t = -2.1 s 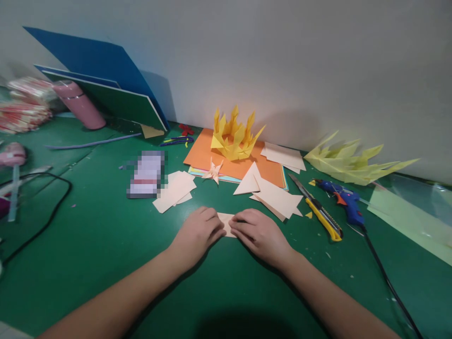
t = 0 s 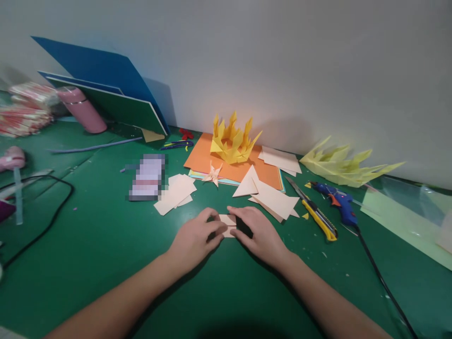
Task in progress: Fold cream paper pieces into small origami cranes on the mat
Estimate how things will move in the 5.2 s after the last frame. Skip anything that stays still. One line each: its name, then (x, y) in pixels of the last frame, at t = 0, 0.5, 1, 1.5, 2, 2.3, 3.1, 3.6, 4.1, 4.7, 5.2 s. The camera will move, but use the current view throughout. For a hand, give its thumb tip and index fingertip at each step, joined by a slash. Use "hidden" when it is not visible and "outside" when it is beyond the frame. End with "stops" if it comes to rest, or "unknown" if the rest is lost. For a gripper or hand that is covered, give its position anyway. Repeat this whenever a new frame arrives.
folded cream origami paper: (227, 226) (228, 231) (233, 229) (229, 228) (227, 230) (228, 234) stops
left hand: (221, 232)/(224, 234) (224, 234)/(220, 216) (235, 240)/(220, 247) (220, 228)/(221, 225) (223, 225)/(219, 218) (225, 228)/(223, 223) (228, 228)/(227, 228) (226, 230)/(225, 226) (226, 231)/(221, 220) (228, 227)/(220, 222) (227, 228)/(223, 225)
right hand: (232, 229)/(224, 211) (239, 218)/(235, 216) (245, 219)/(250, 214) (243, 228)/(231, 218) (235, 230)/(228, 229) (234, 229)/(231, 228) (235, 227)/(234, 228) (234, 228)/(233, 227) (235, 229)/(240, 220) (237, 228)/(237, 225) (236, 228)/(234, 231)

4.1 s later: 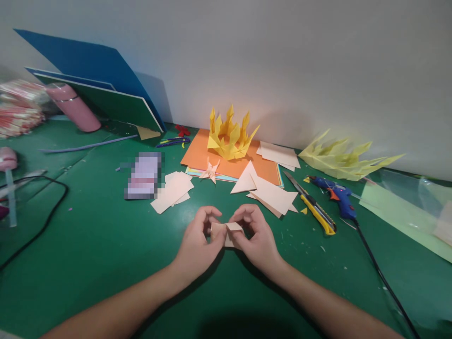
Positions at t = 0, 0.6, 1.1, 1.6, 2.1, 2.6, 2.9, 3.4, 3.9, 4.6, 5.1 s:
folded cream origami paper: (227, 234) (228, 233) (227, 233) (226, 234) (226, 234) (227, 235) (227, 236) (225, 235) (223, 232) (221, 230) (215, 218)
left hand: (223, 229)/(218, 217) (225, 224)/(218, 219) (224, 225)/(221, 222) (221, 223)/(218, 219) (222, 224)/(219, 223) (223, 230)/(221, 224) (222, 231)/(218, 225) (221, 232)/(217, 227) (221, 229)/(219, 223) (219, 227)/(215, 220) (212, 213)/(202, 211)
right hand: (233, 225)/(237, 217) (234, 225)/(234, 222) (233, 225)/(231, 228) (234, 224)/(232, 228) (233, 225)/(231, 229) (233, 225)/(231, 229) (232, 227)/(230, 229) (232, 230)/(238, 224) (230, 227)/(227, 222) (228, 228)/(226, 222) (228, 225)/(223, 212)

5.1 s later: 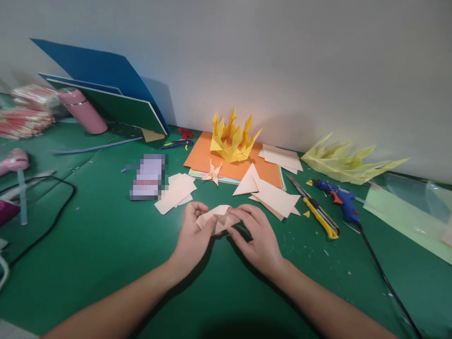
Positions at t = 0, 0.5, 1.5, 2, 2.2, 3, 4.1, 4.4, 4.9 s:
left hand: (215, 214)/(205, 212) (220, 213)/(206, 211) (223, 213)/(209, 211) (227, 219)/(210, 212) (227, 221)/(210, 212) (222, 224)/(210, 212) (224, 217)/(208, 212) stops
right hand: (231, 226)/(226, 213) (233, 223)/(230, 222) (236, 225)/(229, 231) (235, 226)/(229, 230) (236, 226)/(228, 228) (236, 226)/(225, 225) (233, 230)/(222, 225) (227, 240)/(223, 225) (238, 233)/(226, 222)

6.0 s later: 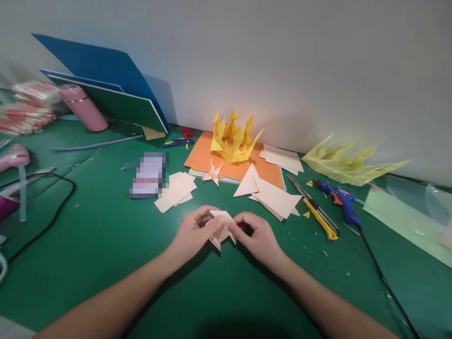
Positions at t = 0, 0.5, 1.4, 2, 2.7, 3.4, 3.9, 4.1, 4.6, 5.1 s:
folded cream origami paper: (222, 229) (224, 231) (227, 231) (227, 229) (227, 234) (228, 238) (226, 226) stops
left hand: (228, 220)/(222, 217) (226, 221)/(222, 218) (224, 217)/(222, 222) (222, 217)/(209, 221) (225, 225)/(224, 214) (228, 226)/(226, 234) (225, 216)/(223, 220) (221, 214)/(211, 211) (221, 217)/(225, 216) (221, 217)/(222, 213)
right hand: (230, 223)/(235, 233) (232, 221)/(235, 228) (234, 218)/(229, 222) (236, 218)/(231, 218) (238, 218)/(233, 216) (236, 218)/(237, 210) (232, 227)/(245, 214) (230, 228)/(229, 225) (229, 231)/(236, 229) (233, 223)/(229, 222)

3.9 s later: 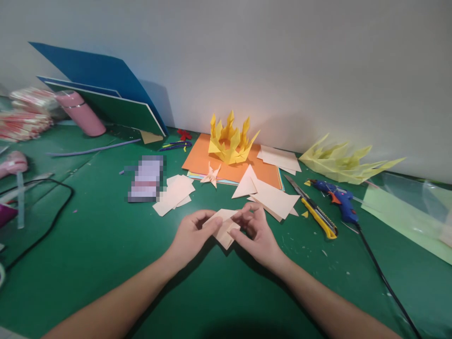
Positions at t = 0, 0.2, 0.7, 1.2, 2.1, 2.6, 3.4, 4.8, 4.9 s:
folded cream origami paper: (225, 228) (222, 226) (224, 226) (224, 224) (229, 231) (228, 234) (228, 236) (215, 219) (215, 219)
left hand: (223, 218)/(221, 222) (219, 216)/(210, 214) (219, 220)/(223, 218) (219, 220)/(220, 216) (222, 226)/(232, 226) (223, 228)/(227, 232) (226, 230)/(216, 223) (221, 212)/(222, 213) (220, 212)/(221, 213)
right hand: (231, 229)/(243, 216) (228, 231)/(228, 227) (228, 233)/(234, 231) (231, 225)/(228, 224) (234, 221)/(235, 226) (233, 224)/(233, 228) (233, 229)/(237, 216) (230, 230)/(223, 237) (229, 231)/(223, 237)

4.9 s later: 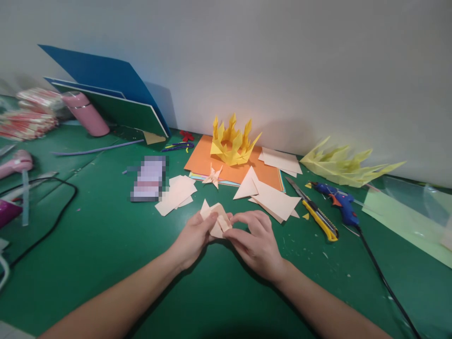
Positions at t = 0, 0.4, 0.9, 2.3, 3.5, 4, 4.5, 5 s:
folded cream origami paper: (217, 219) (219, 220) (222, 220) (219, 222) (218, 218) (223, 223) (225, 226) (226, 231)
left hand: (222, 212)/(223, 213) (229, 223)/(227, 211) (230, 222)/(229, 215) (227, 221)/(232, 218) (225, 214)/(221, 212) (232, 224)/(222, 221) (234, 226)/(224, 220) (228, 221)/(219, 223)
right hand: (231, 231)/(225, 236) (231, 228)/(226, 227) (233, 226)/(227, 225) (231, 229)/(224, 228) (237, 229)/(232, 217) (230, 226)/(230, 233) (231, 225)/(238, 238) (233, 226)/(237, 237)

